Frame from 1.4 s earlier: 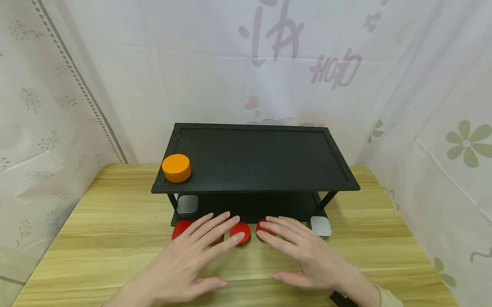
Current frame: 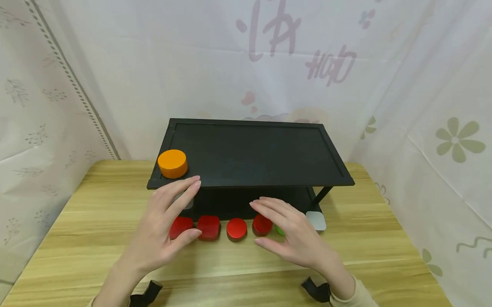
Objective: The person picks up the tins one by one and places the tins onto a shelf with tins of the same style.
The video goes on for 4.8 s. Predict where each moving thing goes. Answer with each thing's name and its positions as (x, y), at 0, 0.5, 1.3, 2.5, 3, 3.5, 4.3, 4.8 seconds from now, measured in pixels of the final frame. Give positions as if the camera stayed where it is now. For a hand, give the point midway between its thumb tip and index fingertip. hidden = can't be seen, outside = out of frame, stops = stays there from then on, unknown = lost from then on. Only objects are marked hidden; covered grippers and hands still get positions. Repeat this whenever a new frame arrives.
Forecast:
left hand: (194, 208) (173, 195) (151, 171) stops
right hand: (248, 226) (241, 223) (235, 225) (230, 224) stops

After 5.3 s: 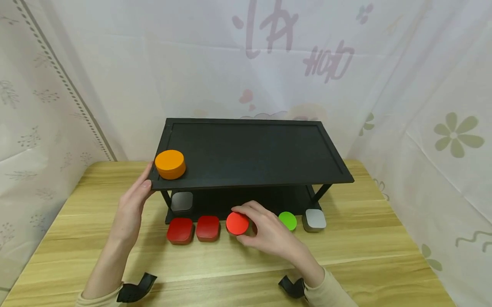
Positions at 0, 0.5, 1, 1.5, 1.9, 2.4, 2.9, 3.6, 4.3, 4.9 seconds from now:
round red tin: (237, 224) (237, 223) (233, 220) (231, 206) (231, 191) (232, 174) (225, 165) (220, 163) stops
right hand: (228, 226) (228, 225) (224, 222) (222, 208) (221, 192) (220, 174) (215, 164) (209, 162) stops

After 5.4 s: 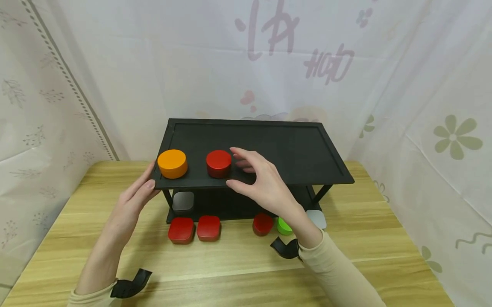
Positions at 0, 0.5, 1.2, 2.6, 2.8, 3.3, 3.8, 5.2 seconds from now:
right hand: (222, 167) (232, 175) (253, 184) (258, 206) (256, 207) (255, 210) (253, 216) (254, 225)

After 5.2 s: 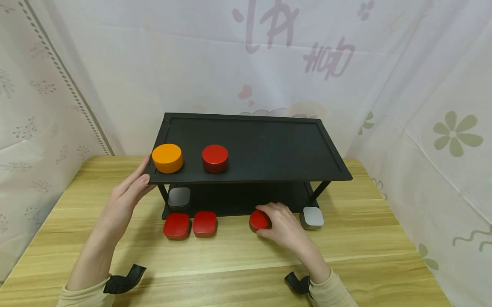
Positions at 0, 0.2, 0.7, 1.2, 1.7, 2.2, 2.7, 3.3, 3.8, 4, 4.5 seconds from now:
round red tin: (259, 221) (258, 220) (258, 218) (259, 216) (260, 214) (260, 213) (260, 212) (262, 207) (267, 197) (267, 192) (267, 177)
right hand: (250, 222) (250, 221) (249, 219) (249, 217) (251, 215) (249, 215) (250, 214) (252, 209) (256, 197) (257, 192) (256, 178)

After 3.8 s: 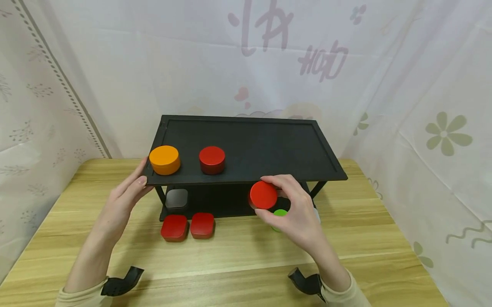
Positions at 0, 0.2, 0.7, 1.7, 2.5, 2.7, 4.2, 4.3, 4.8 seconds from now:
round red tin: (263, 196) (263, 191) (263, 177) (257, 162) stops
right hand: (253, 197) (253, 192) (253, 178) (247, 160) stops

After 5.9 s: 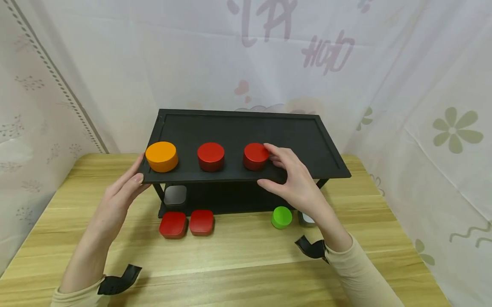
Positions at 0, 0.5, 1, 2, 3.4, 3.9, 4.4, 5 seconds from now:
right hand: (255, 165) (262, 168) (268, 169) (280, 181) (287, 201) (281, 207) (278, 211) (275, 215)

